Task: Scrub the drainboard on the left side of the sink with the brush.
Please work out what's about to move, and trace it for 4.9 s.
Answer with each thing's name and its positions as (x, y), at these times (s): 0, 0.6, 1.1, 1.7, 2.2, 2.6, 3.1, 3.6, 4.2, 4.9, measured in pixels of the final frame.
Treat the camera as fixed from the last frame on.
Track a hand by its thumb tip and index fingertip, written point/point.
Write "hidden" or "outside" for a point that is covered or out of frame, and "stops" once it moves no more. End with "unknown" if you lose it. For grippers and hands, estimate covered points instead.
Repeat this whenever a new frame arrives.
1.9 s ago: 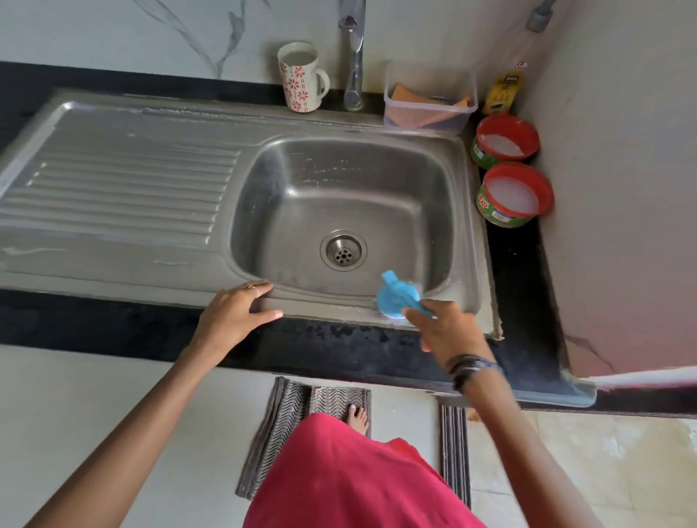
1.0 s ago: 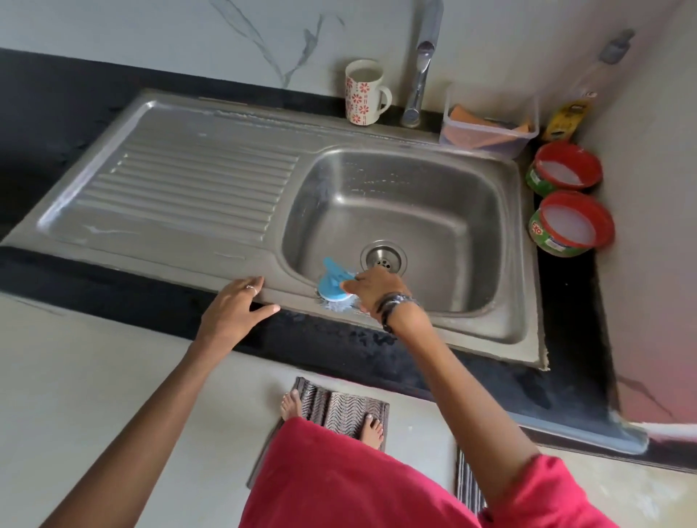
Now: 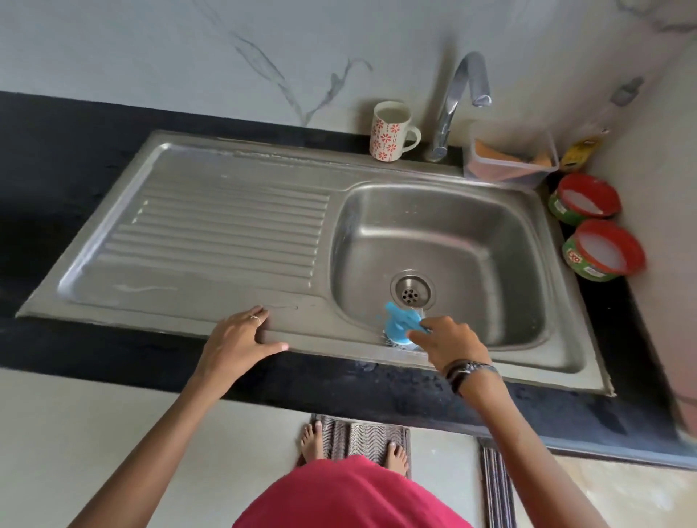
blue scrub brush: (405, 324) (340, 319) (326, 325) (444, 309) (650, 186) (598, 186) (587, 183) (610, 177) (478, 224) (314, 316)
left hand: (290, 341)/(269, 304) (270, 339)/(263, 307) (271, 340)/(263, 309) (348, 301)/(347, 280) (544, 226)/(545, 224) (584, 214)/(583, 205) (570, 225)/(566, 213) (567, 221)/(548, 200) (403, 259)/(400, 236) (209, 321)/(190, 296)
right hand: (410, 330)/(414, 332) (347, 329)/(356, 323) (335, 332)/(345, 332) (450, 321)/(447, 337) (657, 199)/(640, 210) (603, 187)/(596, 199) (595, 184)/(596, 191) (615, 182)/(606, 192) (487, 232)/(489, 243) (326, 313)/(323, 320)

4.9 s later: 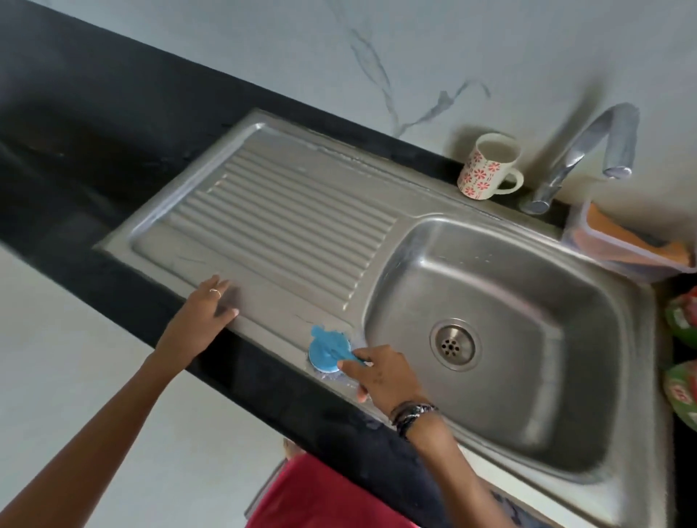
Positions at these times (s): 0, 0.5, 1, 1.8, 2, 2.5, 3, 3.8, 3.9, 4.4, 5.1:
blue scrub brush: (331, 351) (310, 339) (289, 333) (222, 295) (155, 256) (153, 254) (153, 258) (118, 198) (112, 212) (174, 172) (199, 149)
left hand: (236, 311)/(229, 280) (214, 305)/(217, 273) (192, 296)/(193, 259) (158, 280)/(174, 242) (156, 276)/(173, 237) (134, 272)/(151, 205) (107, 277)/(115, 204) (107, 256)/(134, 192) (104, 251)/(134, 186) (127, 222)/(166, 175) (180, 172)/(198, 144)
right hand: (344, 354)/(340, 357) (319, 346)/(314, 357) (295, 340)/(291, 348) (222, 301)/(231, 307) (157, 262)/(174, 265) (152, 260)/(165, 267) (149, 264)/(162, 273) (105, 203)/(129, 210) (97, 220)/(115, 231) (163, 177)/(183, 183) (196, 155)/(195, 164)

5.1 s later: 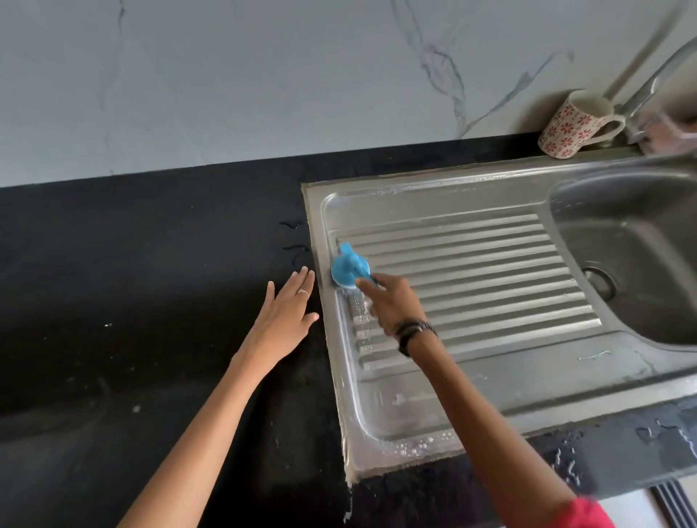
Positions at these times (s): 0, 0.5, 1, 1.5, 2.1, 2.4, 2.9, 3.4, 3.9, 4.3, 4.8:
blue scrub brush: (351, 269) (339, 211) (336, 207) (334, 209) (334, 180) (335, 184) (378, 178) (527, 171) (570, 170) (491, 188) (425, 194)
left hand: (317, 310)/(308, 265) (311, 242)/(308, 217) (312, 245)/(306, 217) (312, 245)/(305, 217) (309, 243)/(306, 216) (308, 243)/(307, 217) (357, 242)/(344, 212) (444, 253)/(415, 203) (499, 256)/(467, 217) (473, 255)/(448, 226) (421, 282)/(399, 258)
right hand: (358, 278)/(355, 289) (346, 220)/(345, 232) (342, 211)/(342, 224) (335, 218)/(340, 225) (334, 189)/(342, 194) (334, 194)/(343, 197) (383, 182)/(387, 191) (530, 175)/(531, 184) (573, 171)/(568, 180) (504, 189)/(499, 198) (432, 196)/(429, 199)

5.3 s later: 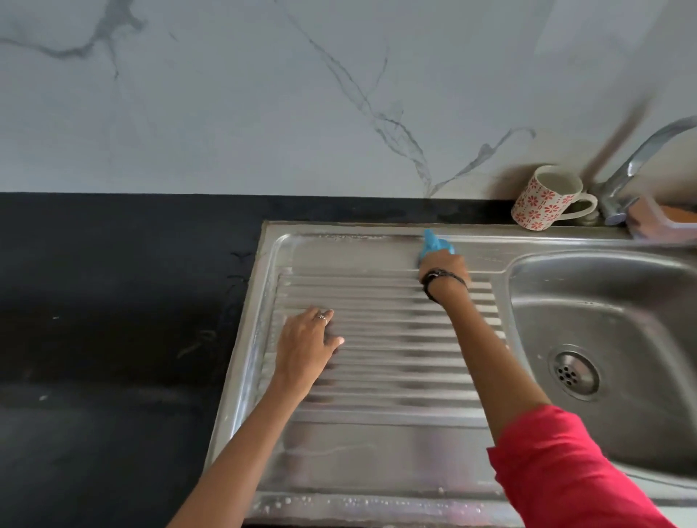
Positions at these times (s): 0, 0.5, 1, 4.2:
blue scrub brush: (436, 247) (288, 254) (359, 261) (462, 301)
left hand: (340, 339)/(328, 311) (337, 340)/(327, 305) (343, 361)/(319, 307) (363, 380)/(352, 335)
right hand: (429, 251)/(436, 262) (305, 257)/(307, 252) (371, 272)/(371, 268) (469, 323)/(465, 307)

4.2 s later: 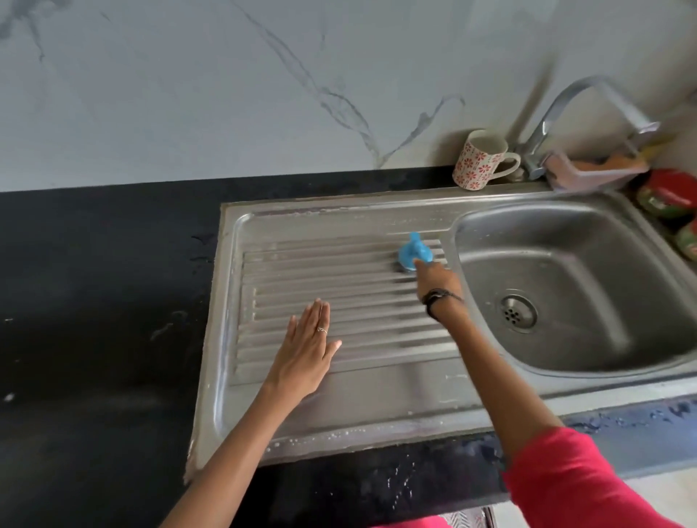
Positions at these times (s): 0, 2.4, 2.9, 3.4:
blue scrub brush: (416, 255) hidden (337, 300) (389, 312)
left hand: (336, 334)/(321, 296) (233, 381)/(196, 330) (255, 388)/(220, 331) (268, 401)/(232, 341)

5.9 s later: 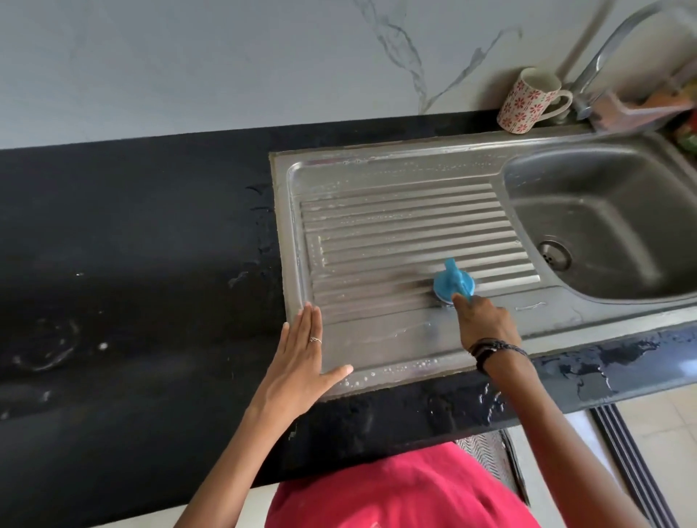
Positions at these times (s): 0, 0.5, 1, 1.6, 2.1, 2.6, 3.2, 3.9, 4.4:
blue scrub brush: hidden (434, 297) (479, 289) (518, 238) (528, 222) (553, 228) (522, 169) (610, 296) (650, 302)
left hand: (351, 357)/(310, 300) (353, 354)/(311, 294) (412, 339)/(379, 278) (485, 297)/(458, 245) (527, 276)/(500, 223) (544, 277)/(517, 219) (557, 272)/(519, 214) (589, 342)/(547, 269) (638, 342)/(597, 275)

